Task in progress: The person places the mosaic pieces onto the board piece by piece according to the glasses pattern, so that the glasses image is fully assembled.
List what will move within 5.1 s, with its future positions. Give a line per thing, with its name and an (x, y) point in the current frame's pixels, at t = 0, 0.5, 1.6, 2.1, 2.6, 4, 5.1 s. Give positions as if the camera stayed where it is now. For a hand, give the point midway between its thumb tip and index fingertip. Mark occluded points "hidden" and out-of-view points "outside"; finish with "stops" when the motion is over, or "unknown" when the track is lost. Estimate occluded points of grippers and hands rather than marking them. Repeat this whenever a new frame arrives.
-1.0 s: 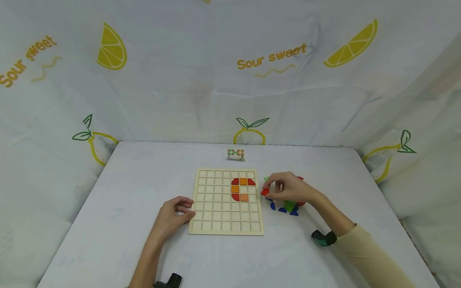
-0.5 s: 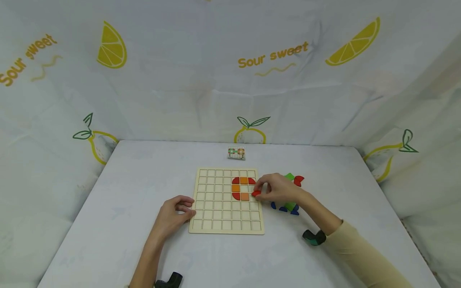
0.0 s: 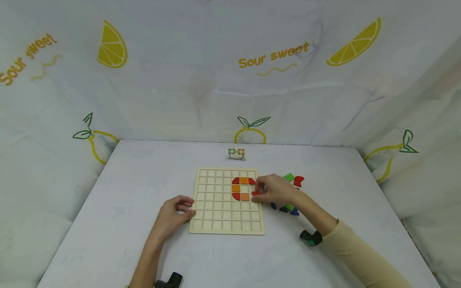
orange square tile: (284, 195) (284, 195) (284, 195) (284, 195) (284, 195) (282, 192) (254, 189)
right hand: (260, 198) (258, 196) (258, 198) (269, 191) (287, 195) (287, 194) (259, 191)

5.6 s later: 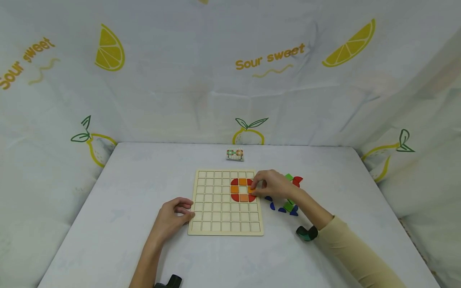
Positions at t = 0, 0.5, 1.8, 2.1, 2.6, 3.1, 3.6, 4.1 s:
right hand: (257, 193) (269, 196) (273, 200) (273, 200) stops

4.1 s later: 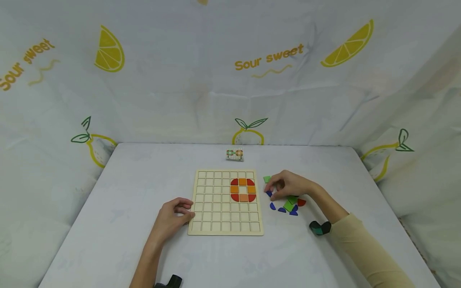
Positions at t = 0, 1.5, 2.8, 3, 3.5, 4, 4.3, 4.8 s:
blue semicircle tile: (269, 194) (251, 206) stops
blue semicircle tile: (282, 210) (282, 210) (282, 210) (281, 210) (281, 212) (281, 212) (281, 210) (270, 205)
right hand: (274, 196) (257, 208) (286, 212) (286, 213) (286, 216) (287, 215) (287, 213) (276, 207)

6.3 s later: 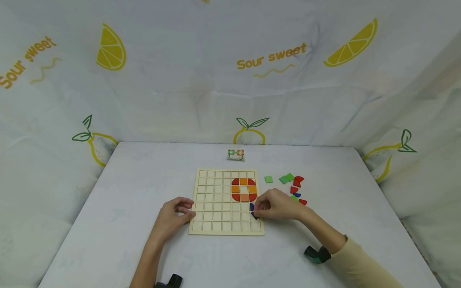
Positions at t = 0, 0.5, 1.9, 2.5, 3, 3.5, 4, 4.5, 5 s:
blue semicircle tile: (297, 215) (297, 215) (297, 215) (297, 216) (298, 217) (299, 217) (300, 218) (286, 210) (265, 209)
right hand: (261, 216) (261, 218) (304, 215) (305, 217) (305, 218) (304, 220) (306, 220) (291, 214) (269, 212)

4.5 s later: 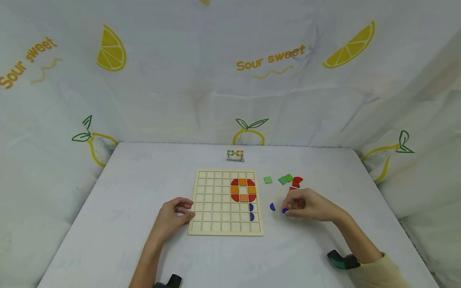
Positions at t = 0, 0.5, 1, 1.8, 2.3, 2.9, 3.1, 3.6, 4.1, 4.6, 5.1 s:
blue semicircle tile: (285, 210) (265, 209) (256, 209) (251, 200) (245, 221) (243, 225) stops
right hand: (290, 214) (268, 212) (260, 213) (253, 206) (250, 223) (249, 227) (249, 227) (248, 231) (248, 230) (250, 229) (268, 208)

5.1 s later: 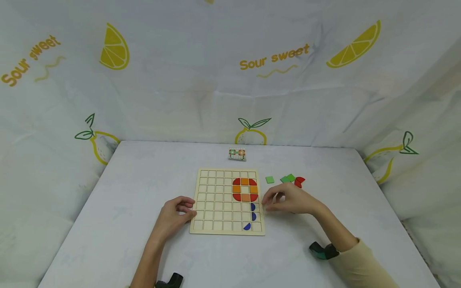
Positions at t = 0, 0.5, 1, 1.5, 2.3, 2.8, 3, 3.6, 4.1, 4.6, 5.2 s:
green square tile: (285, 179) (285, 179) (285, 179) (285, 180) (267, 176) (237, 184) (230, 188) stops
right hand: (270, 208) (290, 186) (290, 182) (290, 182) (273, 178) (242, 187) (235, 191) (233, 193) (233, 191) (248, 183) (284, 175)

